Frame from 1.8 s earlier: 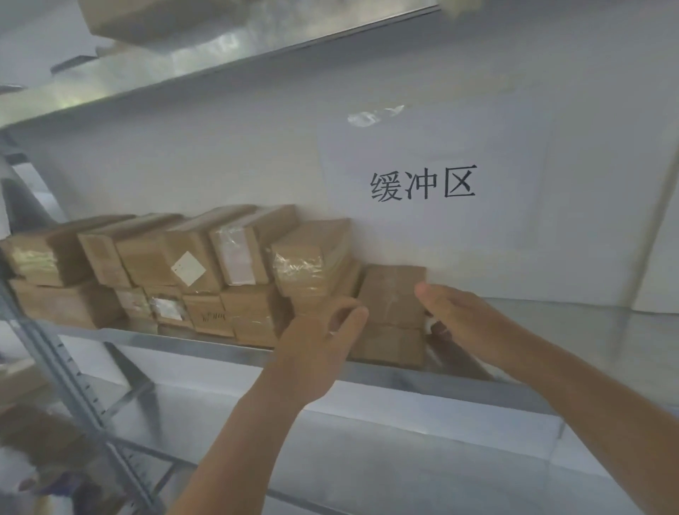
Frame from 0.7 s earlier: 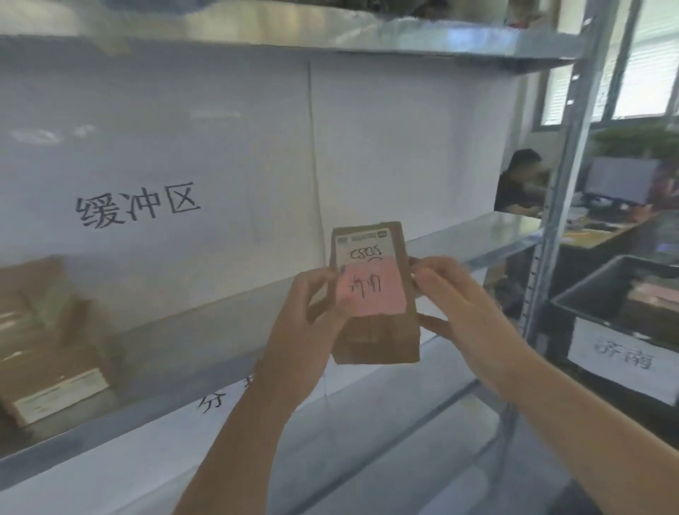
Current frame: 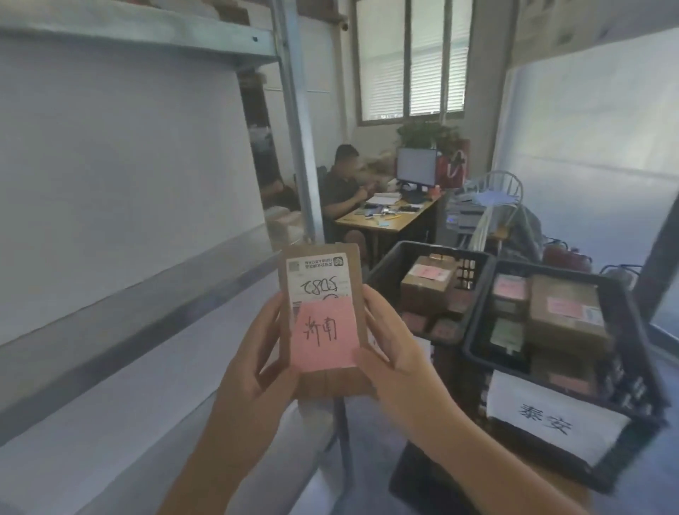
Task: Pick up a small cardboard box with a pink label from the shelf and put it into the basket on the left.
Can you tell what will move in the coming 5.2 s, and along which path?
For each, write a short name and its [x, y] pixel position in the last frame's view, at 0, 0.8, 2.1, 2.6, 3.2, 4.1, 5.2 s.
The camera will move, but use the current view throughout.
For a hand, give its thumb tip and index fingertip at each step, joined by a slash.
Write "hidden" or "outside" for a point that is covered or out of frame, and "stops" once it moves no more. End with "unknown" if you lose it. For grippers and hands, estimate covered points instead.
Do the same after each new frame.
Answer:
small cardboard box with pink label, marked 5082: [324, 321] [445, 277] [384, 306] [373, 323] [400, 309] [439, 323] [435, 334]
left hand: [294, 358]/[292, 298] [431, 300]/[424, 260] [371, 268]/[370, 260] [377, 269]/[376, 262] stops
right hand: [360, 350]/[354, 289] [429, 282]/[473, 261] [381, 318]/[384, 292] [385, 333]/[370, 306] [387, 315]/[404, 296] [415, 319]/[450, 311] [414, 316]/[437, 302]

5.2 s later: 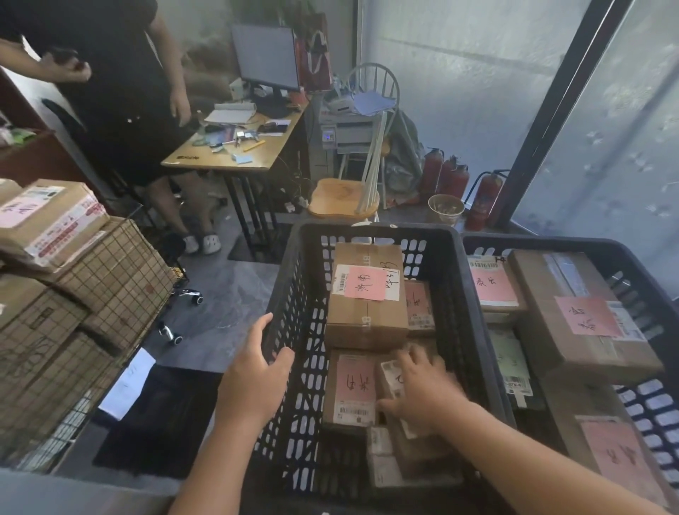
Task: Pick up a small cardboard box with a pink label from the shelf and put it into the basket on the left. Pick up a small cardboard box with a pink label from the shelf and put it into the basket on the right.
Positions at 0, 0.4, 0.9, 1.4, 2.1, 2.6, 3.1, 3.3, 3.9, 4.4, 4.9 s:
small cardboard box with pink label, marked 5082: [412, 412] [405, 399] [358, 257] [353, 264] stops
left hand: [290, 342]/[273, 309] [288, 343]/[271, 309] [288, 340]/[271, 303] [288, 339]/[270, 302] [388, 371]/[329, 278] unknown
right hand: [374, 399]/[397, 342] [369, 392]/[390, 342] [326, 249]/[356, 225] [323, 246]/[356, 220] [420, 357]/[421, 261] unknown

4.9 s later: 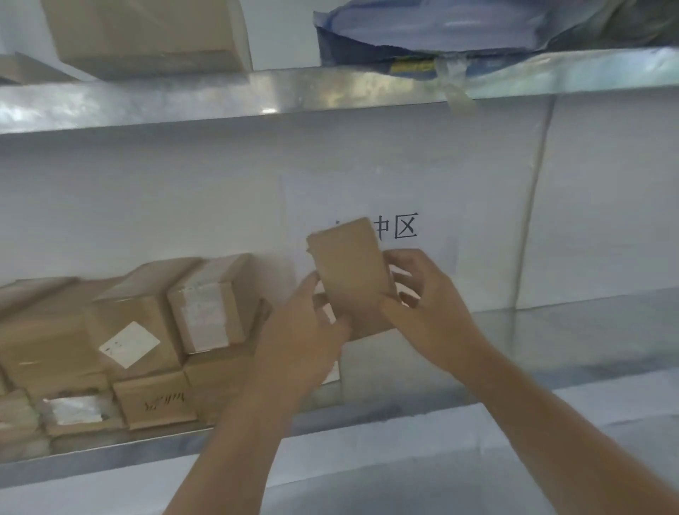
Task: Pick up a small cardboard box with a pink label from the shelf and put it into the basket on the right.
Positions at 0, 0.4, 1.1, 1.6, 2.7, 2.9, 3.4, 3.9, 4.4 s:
small cardboard box with pink label, bold characters on white: [353, 278] [597, 334] outside hidden outside outside outside outside hidden
left hand: [351, 313]/[340, 269] [521, 349]/[549, 340] outside unknown
right hand: [378, 299]/[380, 257] outside outside unknown

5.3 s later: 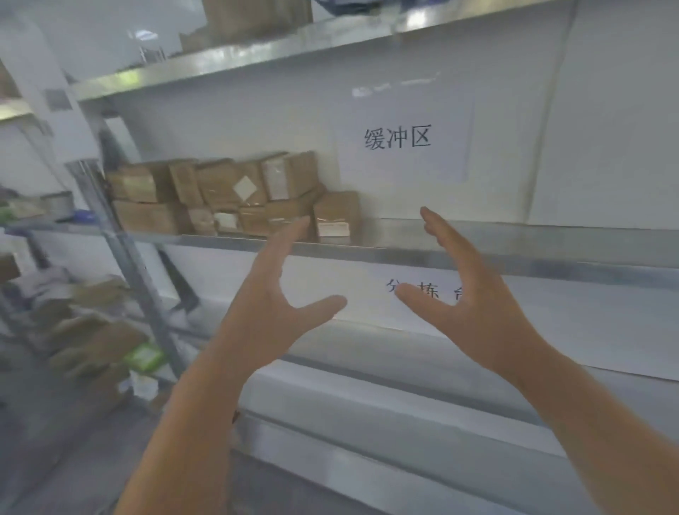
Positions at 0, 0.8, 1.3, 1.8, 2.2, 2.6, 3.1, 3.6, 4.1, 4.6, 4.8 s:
small cardboard box with large pink label and white end sticker: [337, 214] [337, 214] [347, 211] [351, 197] [355, 199] [398, 204] [590, 239] hidden hidden hidden hidden
left hand: [343, 297]/[311, 216] [339, 197]/[326, 176] [332, 196]/[342, 198] [345, 214]/[331, 172] [342, 185]/[339, 194] [379, 215]/[380, 187] [549, 274]/[561, 198] unknown
right hand: [400, 287]/[427, 204] [351, 196]/[360, 171] [359, 196]/[351, 205] [365, 209]/[368, 172] [371, 178]/[369, 197] [414, 221]/[415, 198] [622, 274]/[656, 226] unknown

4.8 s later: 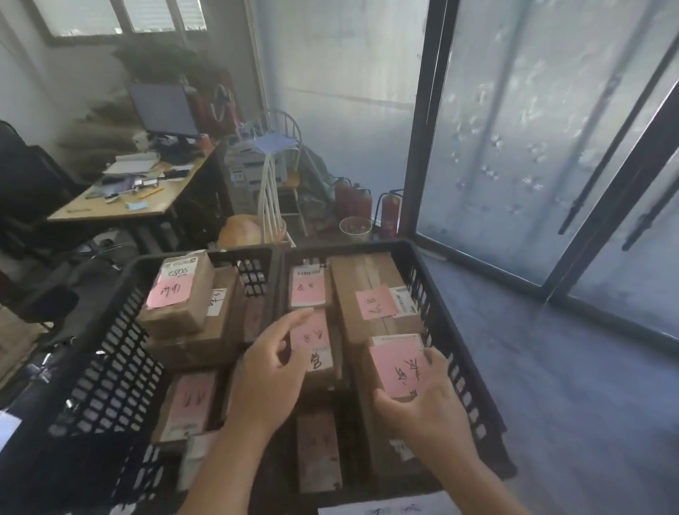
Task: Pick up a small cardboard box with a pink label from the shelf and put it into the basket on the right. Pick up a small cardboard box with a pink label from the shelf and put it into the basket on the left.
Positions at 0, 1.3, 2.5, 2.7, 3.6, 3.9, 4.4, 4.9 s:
small cardboard box with large pink label and white end sticker: [401, 372] [388, 386] stops
left hand: [306, 342]/[314, 307] [297, 292]/[264, 240] unknown
right hand: [375, 392]/[418, 353] [341, 287]/[391, 225] unknown

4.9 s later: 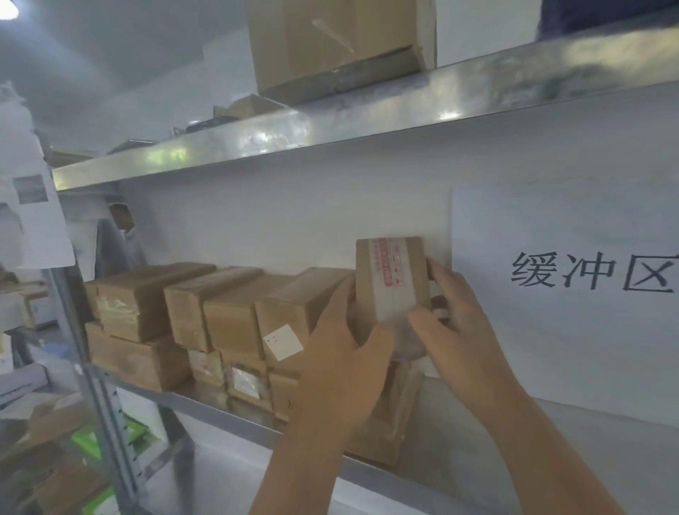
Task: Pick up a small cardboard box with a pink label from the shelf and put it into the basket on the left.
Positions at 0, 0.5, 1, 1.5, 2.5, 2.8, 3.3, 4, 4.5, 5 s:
small white-taped cardboard box with pink label, marked 5753: [393, 294] [493, 339] outside hidden hidden hidden hidden hidden hidden hidden
left hand: [392, 317]/[377, 270] [459, 372]/[456, 326] unknown
right hand: [409, 299]/[405, 255] [537, 377]/[524, 317] outside unknown

